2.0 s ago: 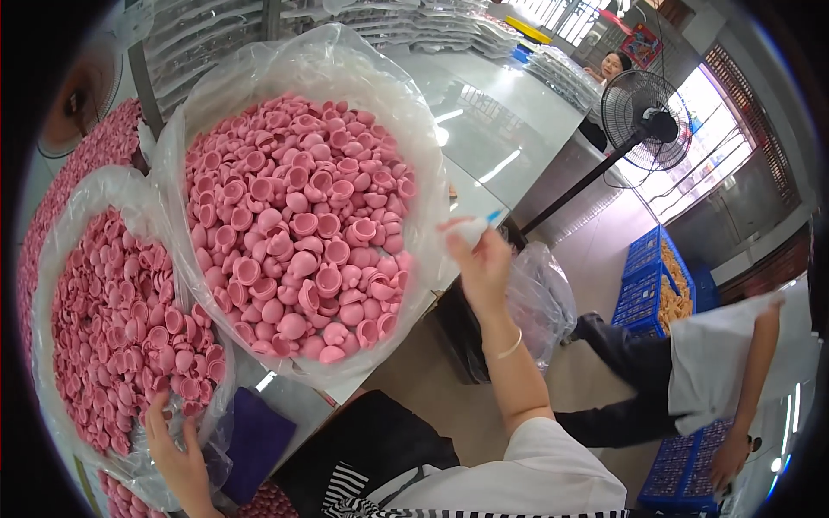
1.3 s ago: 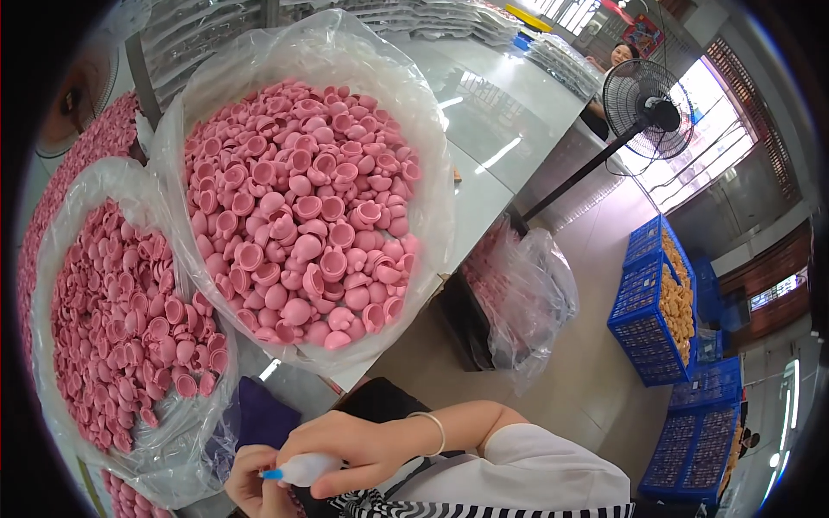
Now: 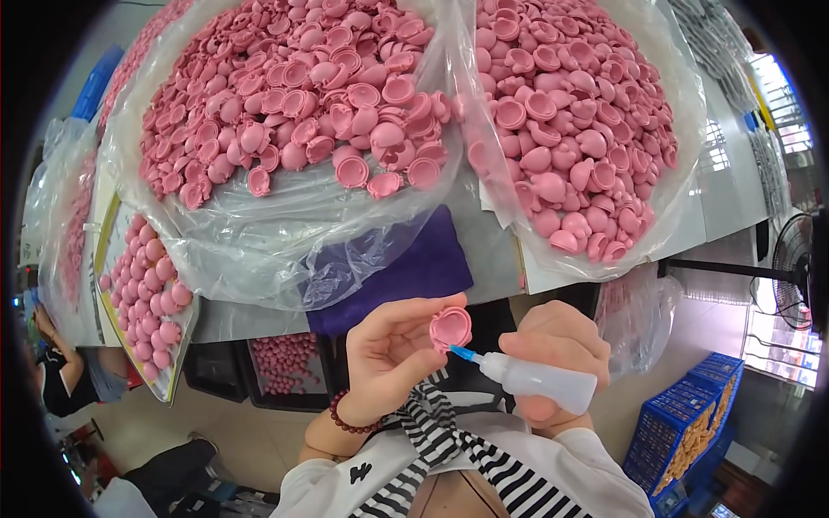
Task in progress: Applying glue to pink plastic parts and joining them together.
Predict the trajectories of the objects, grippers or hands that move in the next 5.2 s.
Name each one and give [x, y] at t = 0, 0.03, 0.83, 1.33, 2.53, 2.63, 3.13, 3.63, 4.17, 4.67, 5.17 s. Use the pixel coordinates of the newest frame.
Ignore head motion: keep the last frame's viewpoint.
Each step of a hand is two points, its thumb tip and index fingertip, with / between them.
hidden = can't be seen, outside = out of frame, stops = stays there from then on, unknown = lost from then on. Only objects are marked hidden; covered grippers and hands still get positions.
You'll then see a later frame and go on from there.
glue bottle with blue tip: [541, 381] [541, 380] [545, 365] [688, 248] [726, 206] [726, 206] [726, 206] hidden hidden hidden hidden
pink plastic half shell: [449, 328] [449, 328] [447, 330] [420, 335] [353, 325] [365, 320] [393, 330] [416, 331] [449, 332] [410, 304] [312, 336]
pink plastic domed half shell: hidden hidden hidden hidden [440, 256] [446, 257] [432, 341] [446, 334] [459, 323] [415, 299] [315, 335]
left hand: [440, 358]/[436, 302] [440, 358]/[435, 302] [443, 361]/[436, 307] [409, 358]/[409, 299] [347, 349]/[334, 285] [364, 345]/[345, 283] [395, 351]/[372, 300] [424, 352]/[404, 306] [443, 344]/[447, 300] [406, 324]/[419, 270] [281, 361]/[337, 300]
right hand: [497, 414]/[506, 336] [496, 412]/[504, 335] [516, 396]/[514, 316] [689, 259]/[701, 238] [451, 273]/[450, 251] [456, 273]/[454, 251] [446, 352]/[439, 331] [457, 343]/[452, 319] [465, 314]/[457, 304] [497, 325]/[519, 289] [725, 203]/[736, 205]

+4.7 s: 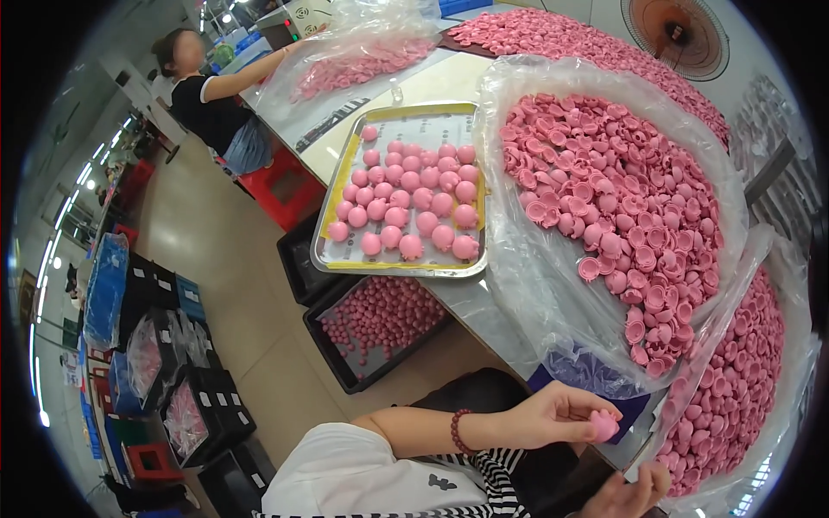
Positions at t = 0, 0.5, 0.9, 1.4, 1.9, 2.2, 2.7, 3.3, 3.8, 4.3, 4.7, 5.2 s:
glue bottle with blue tip: hidden hidden hidden outside [649, 468] [643, 474] [630, 491] [631, 484] [682, 499] [671, 499] [681, 489] [684, 488]
pink plastic half shell: [601, 425] [575, 396] [580, 371] [569, 350] [537, 362] hidden hidden hidden hidden hidden hidden hidden
pink plastic domed half shell: [606, 425] [577, 397] [582, 374] [571, 351] [539, 364] hidden hidden hidden hidden hidden hidden hidden
pink plastic half shell: hidden hidden hidden hidden hidden hidden [595, 266] [592, 453] [606, 451] stops
left hand: [595, 433]/[617, 413] [559, 393]/[592, 390] [574, 387]/[593, 350] [554, 355]/[584, 330] [536, 384]/[544, 345] [464, 202]/[465, 177] [600, 281]/[606, 257] [586, 446]/[606, 436] [588, 462]/[617, 430] [580, 466]/[611, 437] stops

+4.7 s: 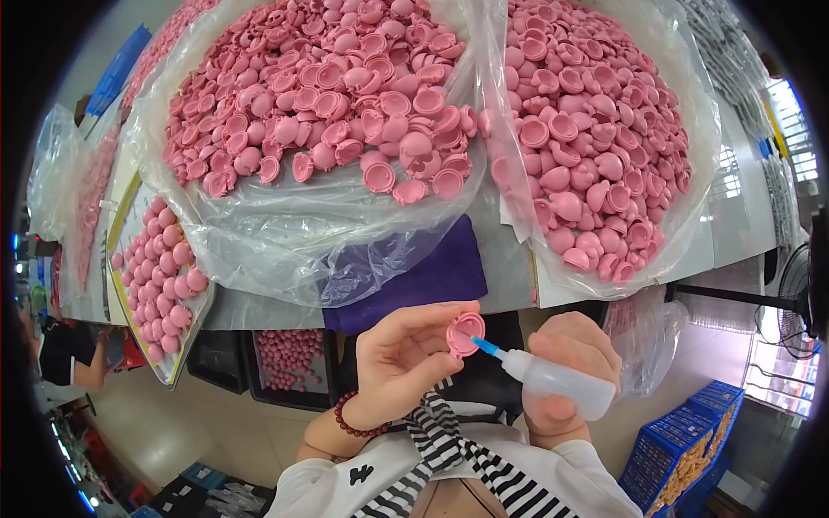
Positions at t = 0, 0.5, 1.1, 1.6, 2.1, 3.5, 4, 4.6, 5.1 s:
glue bottle with blue tip: [561, 381] [568, 376] [705, 234] [699, 226] [699, 226] hidden hidden hidden [582, 355]
pink plastic domed half shell: hidden [580, 258] [580, 258] [574, 257] [471, 342] hidden hidden hidden hidden
pink plastic half shell: hidden hidden hidden hidden hidden hidden [301, 139] [447, 332] [478, 326]
left hand: [456, 362]/[453, 309] [463, 357]/[456, 314] [425, 353]/[462, 298] [450, 362]/[447, 306] [468, 365]/[463, 316] [156, 266]/[141, 249] [324, 171]/[308, 156] [471, 346]/[492, 323] [461, 345]/[491, 288]
right hand: [519, 411]/[531, 336] [517, 400]/[532, 326] [701, 237]/[715, 237] [568, 270]/[584, 247] [478, 366]/[491, 317] unknown

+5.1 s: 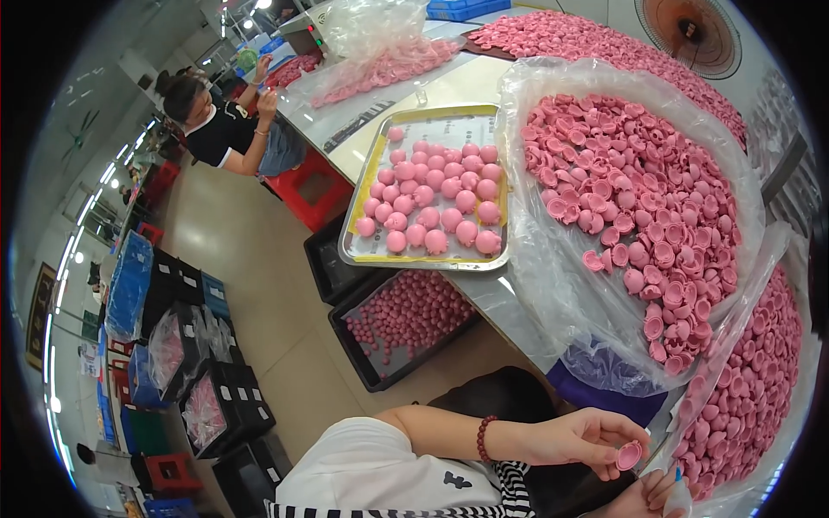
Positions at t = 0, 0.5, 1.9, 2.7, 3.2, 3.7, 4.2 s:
glue bottle with blue tip: [677, 497] [679, 498] [697, 468] [692, 513] hidden [735, 495] [735, 495]
pink plastic half shell: [628, 455] [629, 455] [609, 450] [610, 447] [616, 451] [614, 446] [607, 466]
pink plastic domed half shell: hidden hidden hidden hidden hidden [676, 485] [617, 471]
left hand: [619, 457]/[647, 440] [615, 461]/[645, 439] [588, 463]/[618, 428] [591, 455]/[617, 440] [595, 443]/[634, 425] [596, 457]/[622, 423] [593, 473]/[622, 451]
right hand: [688, 510]/[659, 510] outside/[664, 508] [624, 517]/[655, 473] outside unknown

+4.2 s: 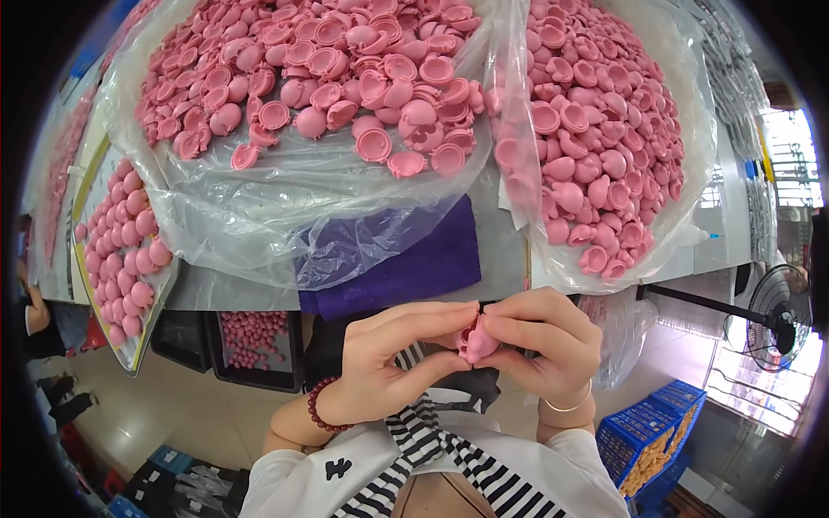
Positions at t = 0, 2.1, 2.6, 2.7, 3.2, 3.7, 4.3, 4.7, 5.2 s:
glue bottle with blue tip: [693, 234] [693, 234] [693, 234] [699, 240] [575, 329] [548, 397] [553, 387] [560, 383] [555, 381]
pink plastic half shell: [468, 341] [459, 359] [129, 206] hidden hidden hidden hidden hidden hidden
pink plastic domed half shell: [482, 342] [470, 360] [130, 206] hidden hidden hidden hidden hidden hidden
pink plastic half shell: [245, 157] [245, 157] [245, 157] [245, 157] [401, 366] [450, 326] [458, 329] [458, 331] [451, 332]
left hand: [461, 356]/[467, 312] [465, 405]/[477, 340] [150, 187]/[138, 172] [226, 160]/[217, 145] [384, 399]/[415, 337] [434, 358]/[441, 292] [441, 361]/[449, 299] [444, 366]/[450, 302] [448, 365]/[451, 308]
right hand: [479, 354]/[492, 320] [473, 392]/[463, 318] [694, 244]/[703, 246] [689, 235]/[691, 237] [569, 367]/[583, 278] [526, 457]/[524, 355] [523, 441]/[523, 344] [528, 434]/[530, 342] [521, 430]/[524, 343]

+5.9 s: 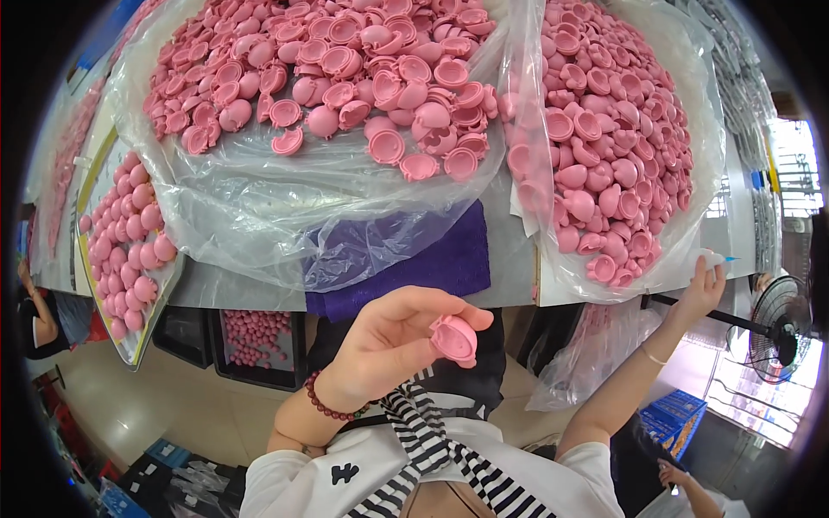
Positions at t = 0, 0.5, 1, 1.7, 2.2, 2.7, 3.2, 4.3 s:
glue bottle with blue tip: [709, 260] [698, 247] [698, 247] [698, 247] [698, 247] [698, 247] [698, 247] [579, 393]
pink plastic half shell: [453, 339] [444, 332] [443, 334] [413, 319] [450, 338] [438, 343] hidden hidden
pink plastic domed half shell: hidden [616, 278] [631, 275] [455, 275] [461, 333] [444, 340] hidden hidden
pink plastic half shell: [288, 141] [288, 141] [288, 141] [288, 141] [288, 141] [288, 141] [288, 141] [474, 341]
left hand: [429, 356]/[456, 301] [449, 371]/[440, 317] [445, 370]/[435, 314] [416, 355]/[400, 295] [447, 351]/[448, 307] [452, 367]/[447, 308] [136, 200]/[120, 185] [454, 364]/[465, 304]
right hand: [704, 258]/[715, 258] [635, 291]/[649, 279] [620, 281]/[635, 276] [475, 295]/[474, 262] [460, 337]/[468, 306] [560, 332]/[569, 324] [695, 255]/[708, 259] [586, 442]/[556, 352]

